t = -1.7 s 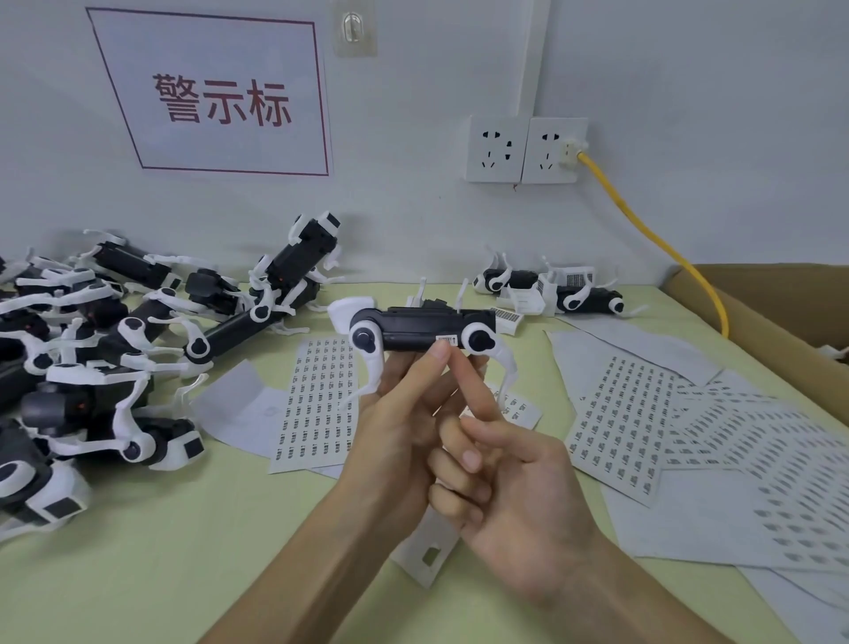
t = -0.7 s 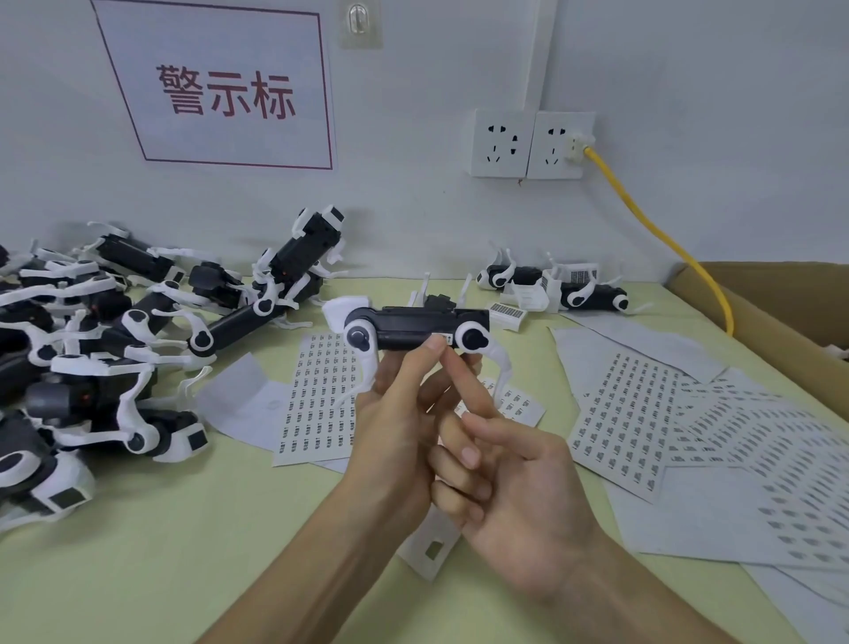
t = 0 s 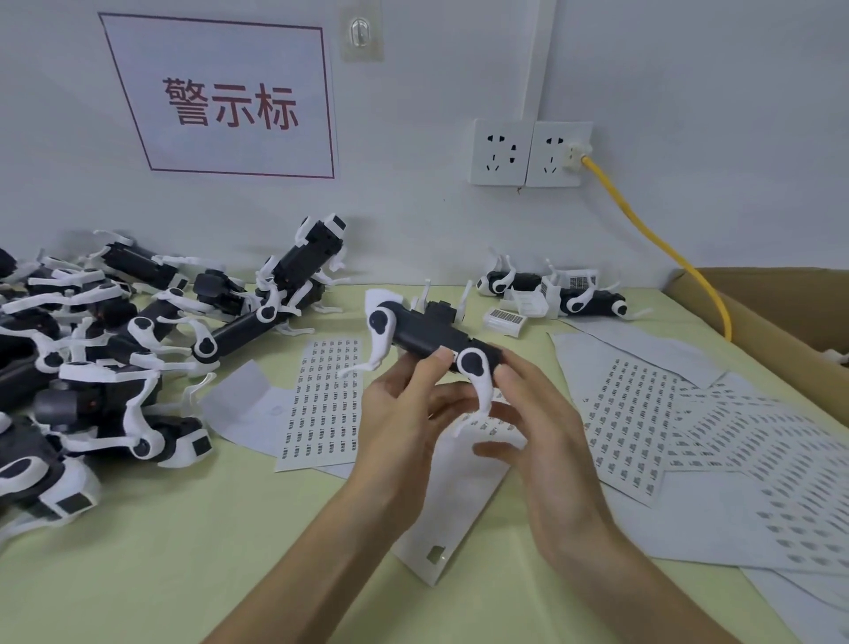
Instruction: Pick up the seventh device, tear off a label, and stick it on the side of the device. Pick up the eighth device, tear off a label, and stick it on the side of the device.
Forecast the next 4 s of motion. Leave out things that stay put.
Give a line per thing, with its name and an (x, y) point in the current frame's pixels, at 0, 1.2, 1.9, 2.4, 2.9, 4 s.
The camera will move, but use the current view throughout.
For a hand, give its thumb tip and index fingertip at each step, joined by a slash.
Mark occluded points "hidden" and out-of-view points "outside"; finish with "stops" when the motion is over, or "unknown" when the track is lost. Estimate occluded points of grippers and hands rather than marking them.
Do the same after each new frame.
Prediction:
black and white robot dog toy: (432, 339) (435, 336) (532, 337) hidden hidden hidden
black and white robot dog toy: (440, 313) (440, 313) (440, 313) (440, 313) (436, 330) (412, 346)
left hand: (451, 350)/(463, 354) (446, 340)/(469, 352) (426, 385)/(459, 381) (447, 402)/(483, 407) (450, 428)/(473, 427) (412, 348)/(431, 346)
right hand: (488, 368)/(469, 350) (468, 386)/(473, 347) (571, 334)/(545, 359) (725, 331)/(708, 314) (435, 355)/(452, 321) (507, 387)/(502, 333)

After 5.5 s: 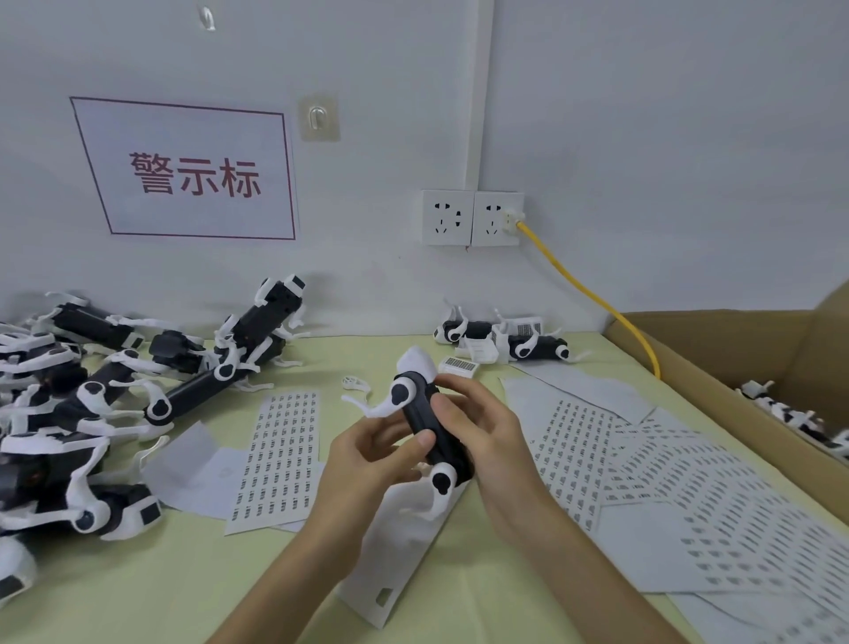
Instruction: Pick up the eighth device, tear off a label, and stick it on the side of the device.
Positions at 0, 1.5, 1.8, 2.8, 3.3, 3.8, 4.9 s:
black and white robot dog toy: (430, 422) (379, 393) (367, 403) (358, 402) (345, 392) (348, 404) (355, 428)
partly used white label sheet: (405, 531) (405, 531) (405, 531) (422, 518) (435, 523) (452, 493) (441, 487)
left hand: (435, 433)/(425, 411) (381, 405)/(402, 396) (367, 399)/(405, 412) (338, 378)/(390, 378) (327, 372)/(374, 372) (335, 384)/(364, 384) (413, 436)/(404, 433)
right hand: (432, 398)/(426, 382) (402, 425)/(403, 386) (402, 428)/(403, 395) (420, 448)/(448, 382) (382, 479)/(395, 428) (429, 426)/(431, 396) (422, 426)/(418, 416)

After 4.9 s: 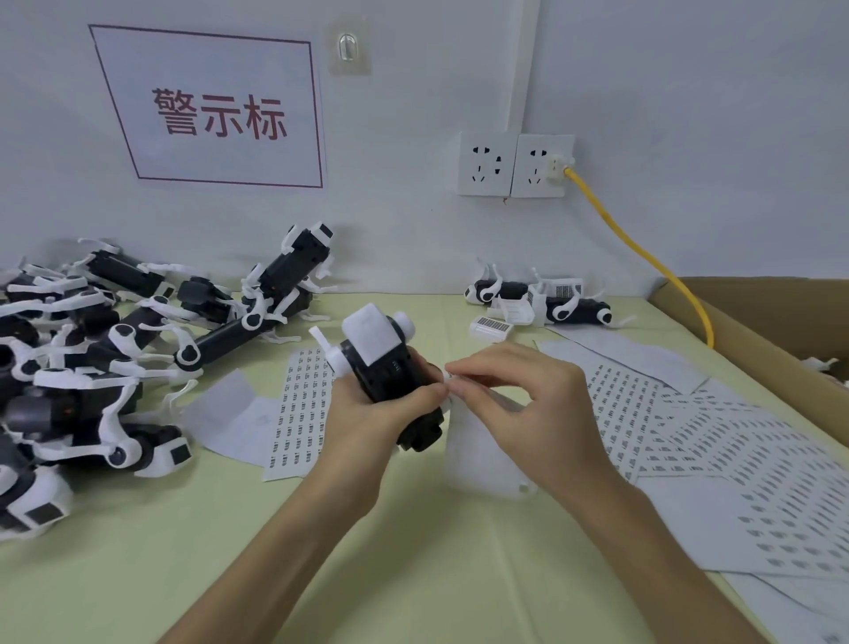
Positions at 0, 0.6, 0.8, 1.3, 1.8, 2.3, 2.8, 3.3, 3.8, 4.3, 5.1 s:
partly used white label sheet: (478, 445) (473, 454) (470, 435) (602, 434) stops
small white label sticker: hidden hidden (475, 358) (471, 372) (454, 367) (451, 358) (463, 359) (462, 372) (455, 378) hidden hidden
left hand: (448, 390)/(439, 386) (454, 397)/(446, 387) (436, 392)/(425, 384) (441, 371)/(447, 360) (428, 360)/(422, 337) (426, 361)/(420, 344) (435, 368)/(432, 353) (438, 374)/(431, 362) (444, 383)/(439, 375) (447, 380)/(445, 368) (446, 387)/(450, 370)
right hand: (457, 381)/(453, 369) (470, 374)/(463, 382) (488, 354)/(479, 358) (479, 355)/(473, 367) (470, 362)/(466, 365) (480, 355)/(470, 356) (463, 363)/(465, 368) (470, 374)/(473, 385) (464, 372)/(466, 360) (464, 363)/(465, 369) (460, 389)/(474, 392)

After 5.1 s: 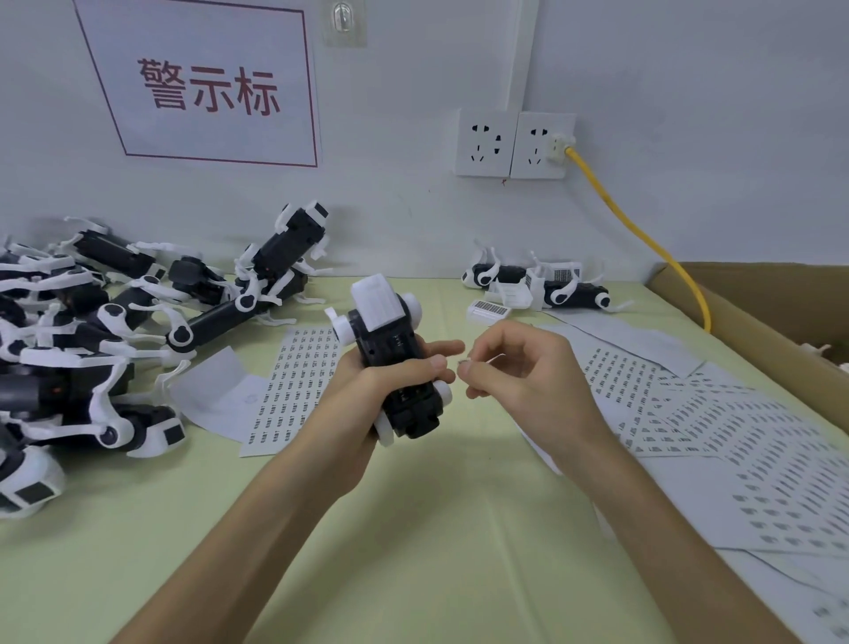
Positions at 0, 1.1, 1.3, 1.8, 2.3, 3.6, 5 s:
black and white robot dog toy: (395, 361) (394, 358) (364, 351) (350, 335) (353, 321) (384, 309) (391, 311)
small white label sticker: hidden (475, 334) (477, 321) (413, 328) (390, 344) (418, 321) (420, 320)
left hand: (444, 366)/(448, 350) (447, 349)/(435, 340) (359, 312)/(380, 327) (345, 317)/(380, 317) (374, 312)/(380, 317) (427, 324)/(431, 337) (427, 328)/(436, 348)
right hand: (459, 369)/(472, 371) (473, 339)/(474, 344) (490, 321)/(477, 329) (455, 381)/(400, 342) (433, 400)/(376, 359) (440, 372)/(405, 325) (440, 377)/(406, 330)

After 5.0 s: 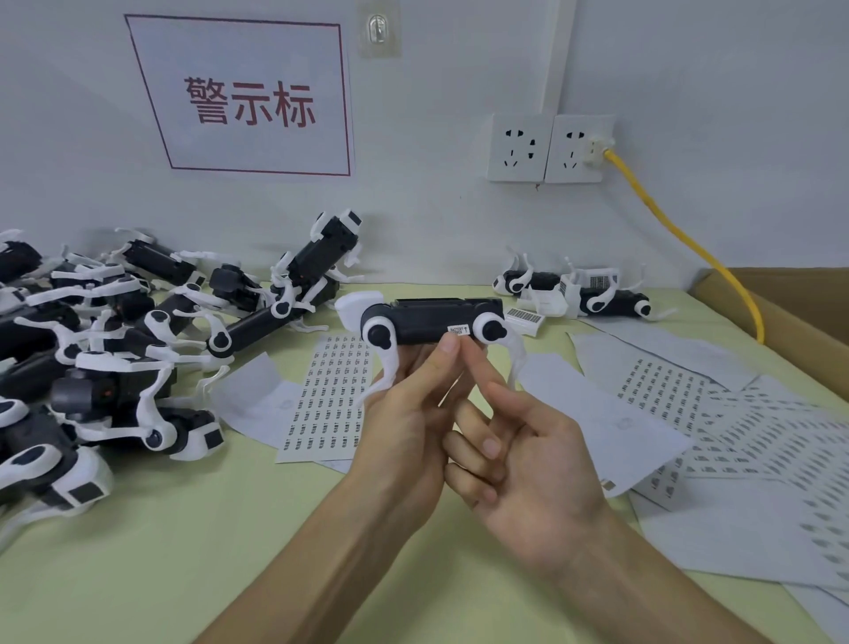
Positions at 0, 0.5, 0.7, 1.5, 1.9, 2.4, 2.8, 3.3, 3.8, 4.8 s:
black and white robot dog toy: (428, 320) (428, 321) (428, 322) (428, 326) (427, 327) (426, 331) (427, 336) (405, 330) (429, 327) (440, 328)
left hand: (466, 338)/(473, 358) (470, 336)/(477, 352) (475, 337)/(479, 358) (477, 343)/(476, 363) (475, 341)/(481, 378) (470, 340)/(467, 363) (472, 344)/(467, 370) (435, 340)/(434, 339) (462, 340)/(461, 367) (450, 349)/(472, 348)
right hand: (479, 388)/(444, 339) (478, 387)/(445, 340) (479, 388)/(444, 341) (475, 394)/(443, 346) (473, 396)/(437, 349) (474, 397)/(442, 351) (474, 396)/(446, 355) (483, 420)/(447, 401) (539, 377)/(514, 373) (459, 370)/(466, 329)

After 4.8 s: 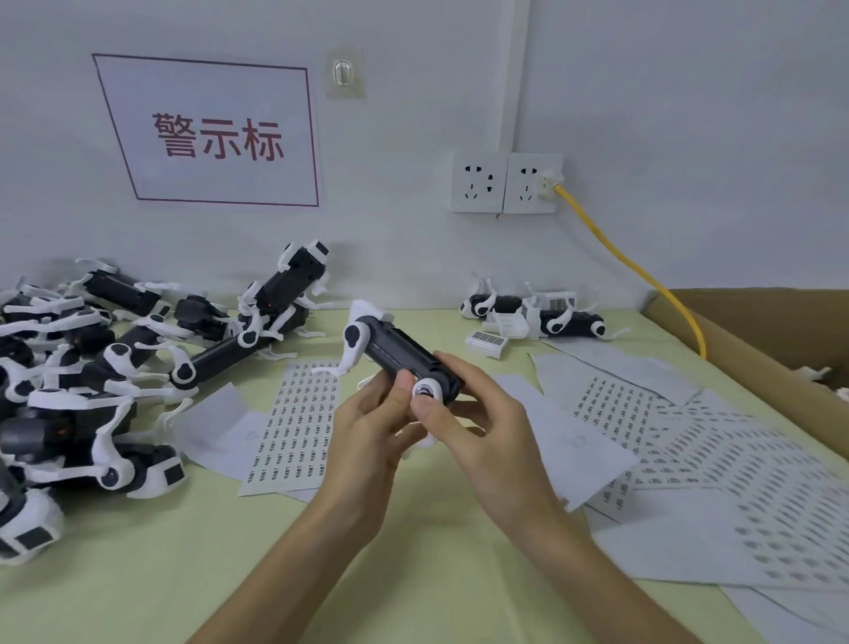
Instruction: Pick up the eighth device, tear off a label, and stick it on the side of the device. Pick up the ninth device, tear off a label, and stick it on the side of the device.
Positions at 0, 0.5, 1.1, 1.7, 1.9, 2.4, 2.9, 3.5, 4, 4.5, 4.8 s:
black and white robot dog toy: (401, 356) (434, 344) (713, 310) hidden hidden hidden hidden hidden hidden hidden hidden
black and white robot dog toy: (289, 281) (289, 281) (289, 281) (289, 281) (289, 281) (289, 281) (292, 254) (312, 295) (279, 327) (388, 402) (399, 401)
partly used white label sheet: (564, 441) (564, 441) (564, 441) (564, 441) (494, 416) (495, 406) (509, 395) (505, 401) (524, 379) (491, 404) (479, 410)
left hand: (410, 375)/(433, 373) (420, 392)/(445, 358) (502, 492)/(520, 450) (471, 469)/(484, 442) (409, 420)/(417, 385) (308, 318)/(250, 267) (310, 263)/(294, 267) (320, 274)/(339, 288) (300, 320)/(315, 327) (377, 404)/(415, 402) (399, 402)/(440, 389)
right hand: (417, 396)/(425, 356) (450, 370)/(448, 358) (761, 314)/(712, 321) (516, 361)/(517, 355) (470, 424)/(487, 389) (476, 401)/(475, 411) (477, 398)/(469, 400) (484, 395)/(480, 401) (513, 340)/(504, 335) (495, 356)/(483, 341) (451, 380)/(449, 351)

